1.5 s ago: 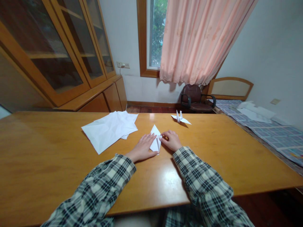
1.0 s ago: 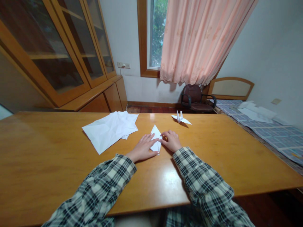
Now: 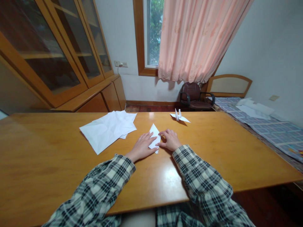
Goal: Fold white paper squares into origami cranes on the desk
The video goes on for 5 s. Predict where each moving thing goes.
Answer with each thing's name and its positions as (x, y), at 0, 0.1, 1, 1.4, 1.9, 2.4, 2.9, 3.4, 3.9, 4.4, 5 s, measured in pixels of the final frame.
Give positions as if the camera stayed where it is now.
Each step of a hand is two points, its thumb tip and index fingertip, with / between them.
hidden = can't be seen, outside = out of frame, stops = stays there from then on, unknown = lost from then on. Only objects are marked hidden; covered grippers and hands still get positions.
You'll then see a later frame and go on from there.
left hand: (158, 149)/(157, 138) (158, 149)/(157, 138) (158, 151)/(157, 138) (158, 151)/(157, 138) (159, 150)/(157, 138) (146, 141)/(153, 138) (145, 143)/(151, 140) (149, 143)/(151, 142) (152, 139)/(151, 141) (154, 138)/(151, 141) (152, 140)/(152, 139)
right hand: (157, 143)/(160, 135) (157, 143)/(160, 135) (160, 135)/(163, 134) (161, 135)/(163, 134) (158, 139)/(162, 134) (158, 140)/(160, 137) (159, 138)/(159, 137) (160, 139)/(159, 138) (160, 139)/(159, 137) (159, 139)/(159, 138) (155, 144)/(159, 137)

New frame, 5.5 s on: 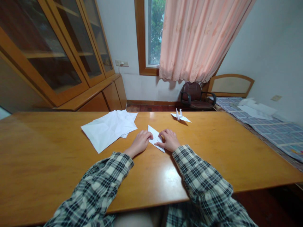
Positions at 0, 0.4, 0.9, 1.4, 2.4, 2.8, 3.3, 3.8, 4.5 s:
left hand: (149, 138)/(152, 140) (149, 138)/(153, 140) (156, 146)/(153, 140) (162, 151)/(154, 141) (157, 145)/(155, 139) (152, 141)/(151, 134) (151, 141)/(152, 134) stops
right hand: (155, 144)/(159, 137) (155, 144)/(159, 137) (159, 137)/(159, 137) (162, 137)/(159, 137) (160, 138)/(158, 136) (157, 141)/(160, 138) stops

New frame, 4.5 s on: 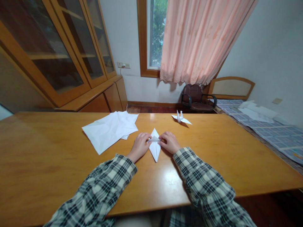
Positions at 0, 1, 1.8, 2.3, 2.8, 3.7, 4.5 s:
left hand: (150, 141)/(152, 140) (150, 145)/(154, 146) (147, 153)/(156, 147) (149, 151)/(156, 147) (149, 150)/(155, 146) (150, 142)/(152, 139) (149, 141)/(153, 141)

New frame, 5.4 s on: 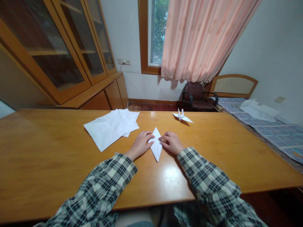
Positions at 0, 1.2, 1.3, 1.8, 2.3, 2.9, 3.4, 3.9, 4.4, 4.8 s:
left hand: (153, 142)/(155, 138) (153, 139)/(155, 142) (153, 139)/(154, 142) (151, 140)/(151, 143) (143, 147)/(152, 145) (152, 157)/(154, 147) (151, 154)/(154, 146) (151, 151)/(152, 146) (146, 145)/(151, 143) (147, 142)/(149, 142)

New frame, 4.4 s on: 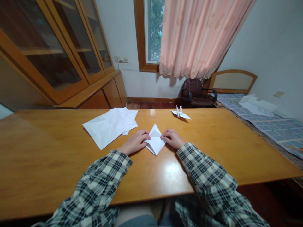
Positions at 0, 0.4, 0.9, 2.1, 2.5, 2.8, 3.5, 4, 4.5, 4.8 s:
left hand: (145, 142)/(151, 141) (146, 139)/(148, 140) (146, 137)/(147, 137) (145, 138)/(151, 132) (144, 136)/(151, 131) (146, 137)/(152, 132) (150, 136)/(148, 138) (148, 137)/(148, 135) (149, 139)/(148, 134) (149, 138)/(148, 133)
right hand: (162, 138)/(161, 138) (163, 135)/(161, 137) (162, 135)/(160, 135) (163, 137)/(159, 133) (163, 137)/(159, 132) (163, 136)/(160, 133) (162, 135)/(161, 131) stops

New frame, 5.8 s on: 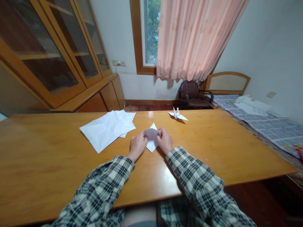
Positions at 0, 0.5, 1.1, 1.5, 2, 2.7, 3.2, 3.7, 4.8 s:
left hand: (145, 136)/(146, 134) (145, 136)/(147, 134) (149, 136)/(149, 136) (150, 136)/(152, 133) (150, 137)/(148, 133) (151, 138)/(152, 134) (149, 138)/(151, 132) (151, 138)/(150, 130) (147, 138)/(151, 134)
right hand: (159, 136)/(158, 131) (161, 135)/(159, 131) (157, 136)/(157, 132) (160, 136)/(157, 132) (159, 137)/(156, 134) (157, 135)/(155, 134) (159, 133)/(157, 133) (158, 134)/(156, 134) (156, 136)/(152, 134)

